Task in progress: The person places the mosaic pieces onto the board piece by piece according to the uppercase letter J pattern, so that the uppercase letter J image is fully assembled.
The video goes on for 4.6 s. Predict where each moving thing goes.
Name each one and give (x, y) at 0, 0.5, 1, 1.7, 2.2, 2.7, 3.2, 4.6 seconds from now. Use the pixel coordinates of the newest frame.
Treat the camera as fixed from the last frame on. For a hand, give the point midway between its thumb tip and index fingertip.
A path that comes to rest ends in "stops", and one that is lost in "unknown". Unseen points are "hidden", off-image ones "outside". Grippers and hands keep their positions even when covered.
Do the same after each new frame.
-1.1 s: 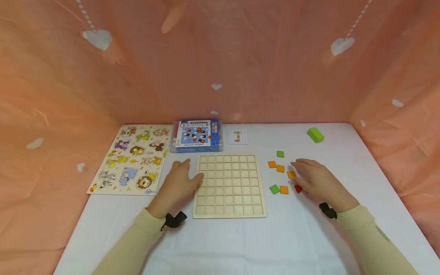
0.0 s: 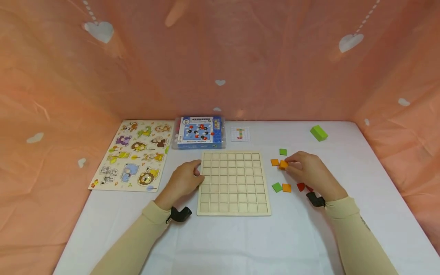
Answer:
orange square tile: (284, 164) (235, 157) (225, 163) stops
right hand: (282, 166) (235, 158) (224, 163) (224, 164) (223, 164) (223, 164) (259, 155) (282, 168)

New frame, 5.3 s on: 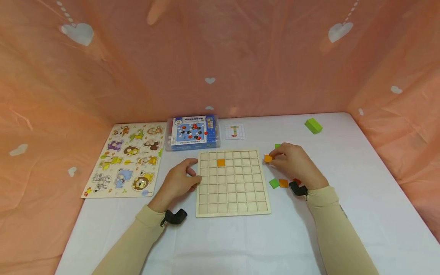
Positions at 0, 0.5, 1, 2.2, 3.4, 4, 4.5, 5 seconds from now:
orange square tile: (267, 158) (240, 160) stops
green square tile: (277, 146) (277, 146) (277, 146) (277, 146) (279, 147) (278, 148) (273, 149) (255, 152)
right hand: (268, 160) (239, 161) (236, 162) (236, 163) (278, 148) (278, 149) (273, 150) (256, 154)

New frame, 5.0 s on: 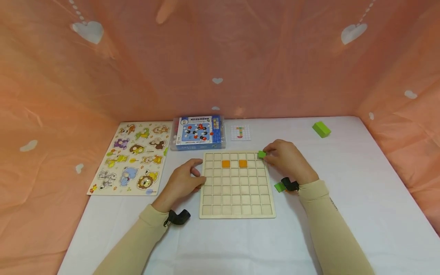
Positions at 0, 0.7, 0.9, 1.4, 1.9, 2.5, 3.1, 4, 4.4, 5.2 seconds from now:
green square tile: (261, 154) (235, 163) stops
orange square tile: (277, 161) (277, 161) (277, 161) (277, 161) (277, 161) (277, 161) (277, 161) (276, 161) (272, 160) (237, 170)
right hand: (262, 156) (234, 164) (234, 164) (233, 164) (233, 165) (242, 159) (278, 160) (276, 162) (272, 161) (236, 171)

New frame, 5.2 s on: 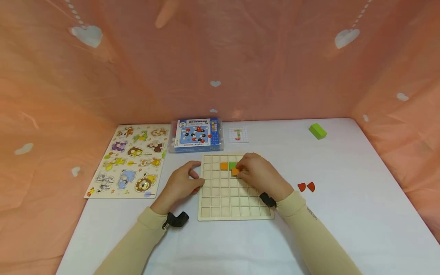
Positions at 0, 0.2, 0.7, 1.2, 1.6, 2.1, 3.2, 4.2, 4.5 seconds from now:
green square tile: (277, 188) (277, 188) (277, 188) (277, 188) (277, 188) (277, 188) (277, 188) (275, 185) (271, 179)
right hand: (234, 173) (233, 175) (232, 175) (232, 174) (233, 174) (234, 174) (289, 189) (276, 187) (271, 182)

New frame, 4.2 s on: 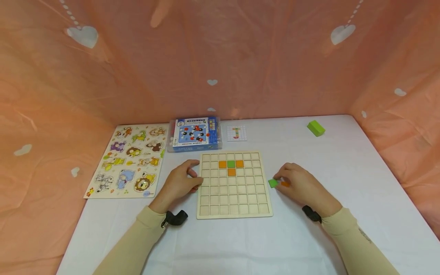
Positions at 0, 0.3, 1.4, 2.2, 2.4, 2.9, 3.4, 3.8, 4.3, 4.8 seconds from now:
green square tile: (273, 183) (270, 177) (231, 180) stops
right hand: (274, 184) (269, 180) (232, 182) (232, 182) (232, 182) (233, 182) (234, 180) (242, 176) (272, 184) (286, 188)

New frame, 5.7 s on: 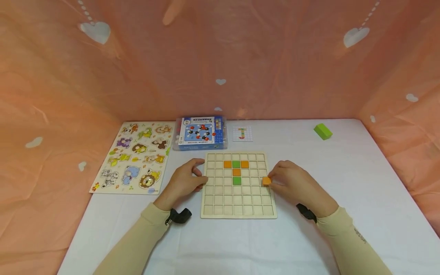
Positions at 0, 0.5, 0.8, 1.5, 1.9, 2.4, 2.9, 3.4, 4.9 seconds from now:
orange square tile: (267, 181) (239, 186) (238, 187) stops
right hand: (268, 183) (239, 189) (239, 190) (238, 191) (238, 191) (238, 191) (239, 190) (263, 183) (311, 185)

